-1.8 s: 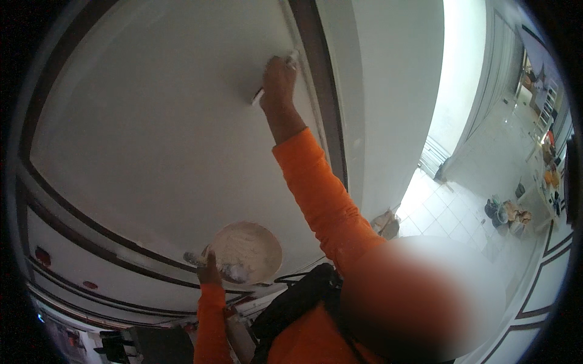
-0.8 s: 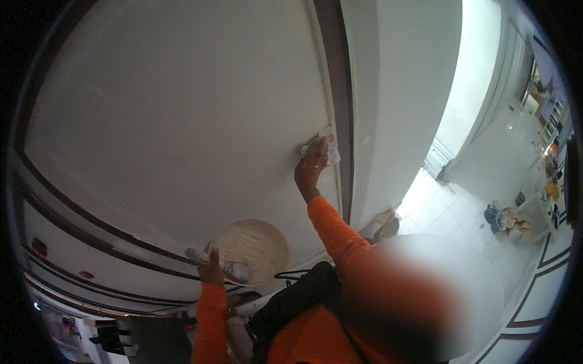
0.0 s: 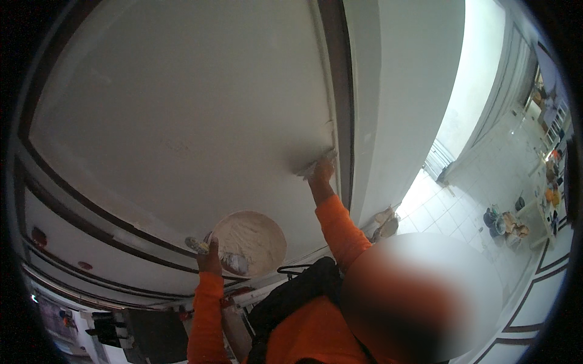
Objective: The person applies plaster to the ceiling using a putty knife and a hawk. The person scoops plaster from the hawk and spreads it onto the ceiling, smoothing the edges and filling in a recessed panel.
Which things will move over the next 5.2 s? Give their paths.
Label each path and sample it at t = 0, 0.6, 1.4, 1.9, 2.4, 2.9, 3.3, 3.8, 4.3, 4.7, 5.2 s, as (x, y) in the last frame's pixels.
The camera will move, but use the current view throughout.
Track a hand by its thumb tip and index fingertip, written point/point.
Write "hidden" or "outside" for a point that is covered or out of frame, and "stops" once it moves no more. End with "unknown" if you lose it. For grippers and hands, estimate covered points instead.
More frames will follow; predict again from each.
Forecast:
flat red plaster-covered scraper: (316, 164) (265, 27) (305, 76) (308, 147) (302, 114) outside (279, 90) (311, 44) (286, 22) (252, 55) outside
right hand: (327, 152)/(323, 147) (254, 22)/(265, 16) (285, 90)/(303, 60) (301, 155)/(309, 132) (297, 100)/(305, 100) outside (277, 110)/(282, 87) (295, 65)/(308, 27) (262, 31)/(287, 5) (269, 80)/(249, 54) (265, 16)/outside

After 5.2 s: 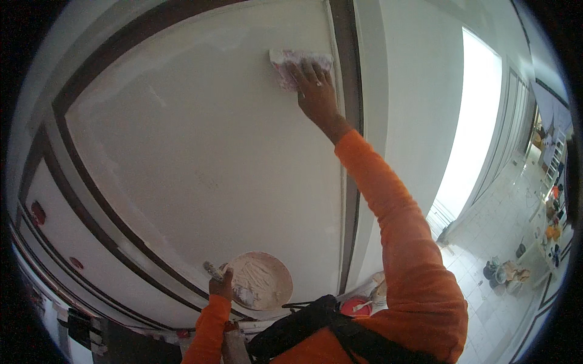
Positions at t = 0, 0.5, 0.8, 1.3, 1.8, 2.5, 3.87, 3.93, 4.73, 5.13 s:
round plaster bowl with putty knife: (259, 281) (255, 282) (258, 281) (258, 281) (260, 282) (257, 283) (215, 293) (207, 287) (206, 287) (208, 294)
flat red plaster-covered scraper: (300, 69) (314, 180) (300, 69) (308, 145) (299, 63) (326, 234) (328, 274) (326, 269) (358, 207) (345, 192)
left hand: (231, 268)/(226, 265) (226, 270)/(216, 271) (229, 268)/(227, 269) (232, 267)/(228, 266) (235, 270)/(227, 269) (228, 272)/(224, 270) (181, 280)/(180, 282) (170, 281)/(169, 284) (176, 281)/(179, 284) (179, 282)/(181, 286)
right hand: (303, 85)/(291, 64) (322, 194)/(313, 175) (306, 87)/(293, 64) (316, 159)/(303, 139) (305, 80)/(292, 57) (330, 245)/(322, 232) (346, 261)/(336, 267) (342, 261)/(332, 267) (367, 204)/(362, 202) (357, 185)/(361, 174)

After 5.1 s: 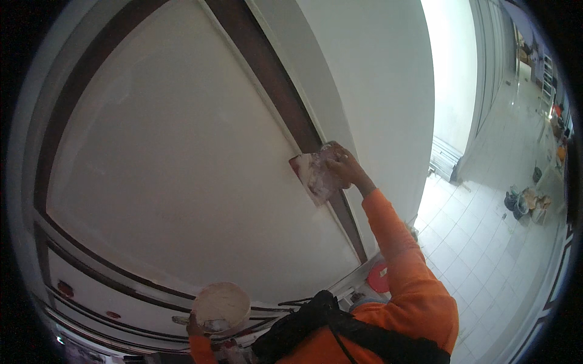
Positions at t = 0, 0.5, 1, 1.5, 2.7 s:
round plaster bowl with putty knife: (221, 308) (222, 308) (227, 310) (206, 314) (188, 337)
flat red plaster-covered scraper: (318, 174) (316, 162) (324, 156) (332, 142) (265, 260)
left hand: (191, 306)/(197, 307) (192, 307)/(197, 309) (196, 318)/(201, 320) (181, 327)/(190, 334) (170, 354)/(180, 363)
right hand: (328, 163)/(332, 148) (326, 153)/(329, 130) (332, 149)/(325, 139) (334, 137)/(325, 117) (270, 245)/(263, 241)

